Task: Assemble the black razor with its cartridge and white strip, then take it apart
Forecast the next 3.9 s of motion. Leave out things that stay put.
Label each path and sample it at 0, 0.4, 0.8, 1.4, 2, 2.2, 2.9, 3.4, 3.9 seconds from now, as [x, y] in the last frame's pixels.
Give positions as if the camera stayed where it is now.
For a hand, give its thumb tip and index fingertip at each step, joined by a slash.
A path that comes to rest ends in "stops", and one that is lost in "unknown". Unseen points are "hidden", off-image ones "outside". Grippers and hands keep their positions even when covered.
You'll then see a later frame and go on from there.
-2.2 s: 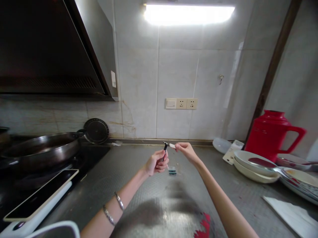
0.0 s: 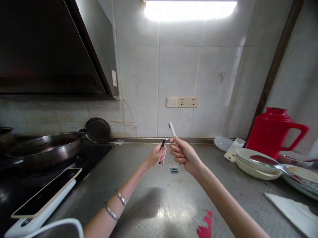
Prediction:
black razor handle: [161, 151] [162, 148] [162, 146] [162, 147] [161, 146] [160, 145] [156, 150] [161, 157] [162, 157]
white toothbrush: [176, 142] [176, 157] [173, 160] [169, 166] [169, 160] [168, 165] [179, 138] [175, 147] [177, 147]
left hand: [167, 147]/[166, 151] [167, 148]/[166, 152] [167, 147]/[166, 151] [167, 148]/[165, 151] [166, 145]/[164, 149] [166, 145]/[163, 148] [159, 142]/[160, 146] [164, 149]/[163, 153] [165, 150]/[165, 154]
right hand: [175, 136]/[173, 141] [173, 148]/[173, 158] [169, 152]/[171, 165] [168, 153]/[171, 167] [168, 151]/[170, 163] [167, 153]/[169, 166] [175, 138]/[175, 142] [167, 143]/[172, 150] [169, 143]/[174, 151]

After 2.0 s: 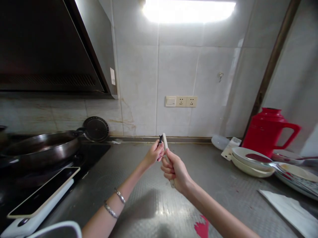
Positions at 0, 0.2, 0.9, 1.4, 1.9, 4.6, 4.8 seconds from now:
black razor handle: [160, 145] [159, 144] [155, 149] [159, 156] [161, 156] [155, 150] [155, 149]
white toothbrush: [168, 159] [167, 163] [177, 137] [173, 146] [176, 146] hidden [180, 139]
left hand: [165, 144]/[163, 148] [164, 144]/[162, 147] [158, 142]/[159, 145] [162, 148]/[162, 152] [164, 149]/[164, 153] [159, 145]/[157, 148] [159, 143]/[157, 146]
right hand: [166, 150]/[168, 161] [166, 151]/[167, 164] [174, 137]/[173, 141] [166, 142]/[170, 149] [168, 143]/[173, 150] unknown

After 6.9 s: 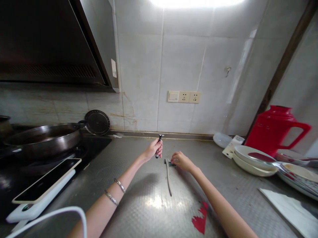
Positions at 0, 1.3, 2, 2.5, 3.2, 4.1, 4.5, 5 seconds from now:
black razor handle: [158, 146] [155, 140] [161, 149] stops
green razor cartridge: [172, 165] [167, 143] [165, 137] stops
left hand: [163, 142]/[161, 145] [159, 138]/[159, 137] [167, 155]/[163, 148] [168, 155]/[165, 148] [167, 154]/[163, 148] [168, 151]/[162, 147] stops
right hand: [172, 162]/[171, 163] [170, 143]/[167, 142] [169, 138]/[166, 137] [169, 139]/[166, 137] [168, 139]/[165, 138] [168, 138]/[165, 134] stops

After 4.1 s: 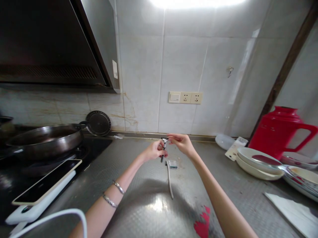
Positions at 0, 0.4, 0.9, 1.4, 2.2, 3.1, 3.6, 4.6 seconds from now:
black razor handle: [163, 151] [164, 151] [163, 150] [161, 143] [161, 145] [163, 172] stops
green razor cartridge: [164, 139] [166, 139] [165, 139] [162, 131] [162, 132] [160, 161] stops
left hand: [169, 153]/[163, 148] [170, 152]/[164, 148] [170, 153]/[164, 149] [164, 143]/[163, 138] [163, 143]/[161, 138] [153, 151]/[154, 149] [153, 154]/[152, 153] [156, 153]/[156, 156]
right hand: [169, 139]/[166, 135] [170, 139]/[166, 136] [170, 139]/[166, 134] [166, 144]/[164, 145] [161, 147]/[160, 149] [164, 172]/[166, 173] [164, 170]/[166, 171] [178, 157]/[180, 165]

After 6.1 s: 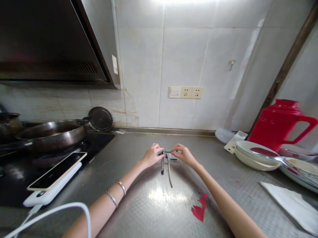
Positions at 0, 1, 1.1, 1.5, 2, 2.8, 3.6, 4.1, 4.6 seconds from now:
black razor handle: [162, 165] [162, 165] [162, 165] [163, 163] [163, 156] [205, 163] [215, 169] stops
white toothbrush: [169, 171] [169, 171] [169, 171] [169, 171] [169, 171] [169, 171] [170, 169] [181, 167] [188, 167]
green razor cartridge: [161, 154] [161, 154] [161, 154] [161, 153] [162, 147] [198, 152] [207, 158] stops
dark green razor cartridge: [168, 152] [174, 158] stops
left hand: [165, 155]/[165, 151] [164, 161]/[159, 164] [164, 162]/[159, 165] [165, 166]/[160, 167] [165, 161]/[161, 163] [175, 169]/[168, 171] [170, 168]/[167, 169] [180, 167]/[178, 169] [190, 166]/[186, 167]
right hand: [173, 153]/[171, 153] [178, 156]/[177, 156] [179, 154]/[178, 155] [180, 153]/[179, 154] [175, 152]/[174, 152] [203, 162]/[205, 167] [213, 164]/[215, 168] [185, 157]/[185, 160] [185, 158]/[184, 158]

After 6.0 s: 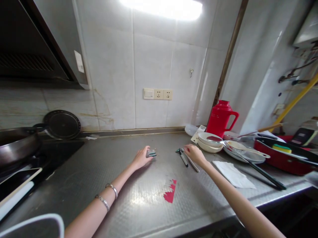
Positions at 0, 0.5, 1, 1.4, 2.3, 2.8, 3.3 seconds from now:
clear cartridge case: [152, 153] [165, 161] [190, 149] [194, 156] stops
dark green razor cartridge: [153, 155] [165, 164] [191, 151] [194, 158] stops
left hand: [152, 158]/[151, 149] [165, 168]/[164, 154] [153, 158]/[153, 151] [147, 154]/[147, 152] [125, 155]/[128, 154] [115, 161]/[116, 158] [116, 162]/[116, 158]
right hand: [185, 149]/[184, 149] [169, 169]/[164, 156] [194, 154]/[189, 147] [198, 159]/[192, 152] [183, 144]/[183, 146] [163, 155]/[162, 152] [163, 157]/[162, 155]

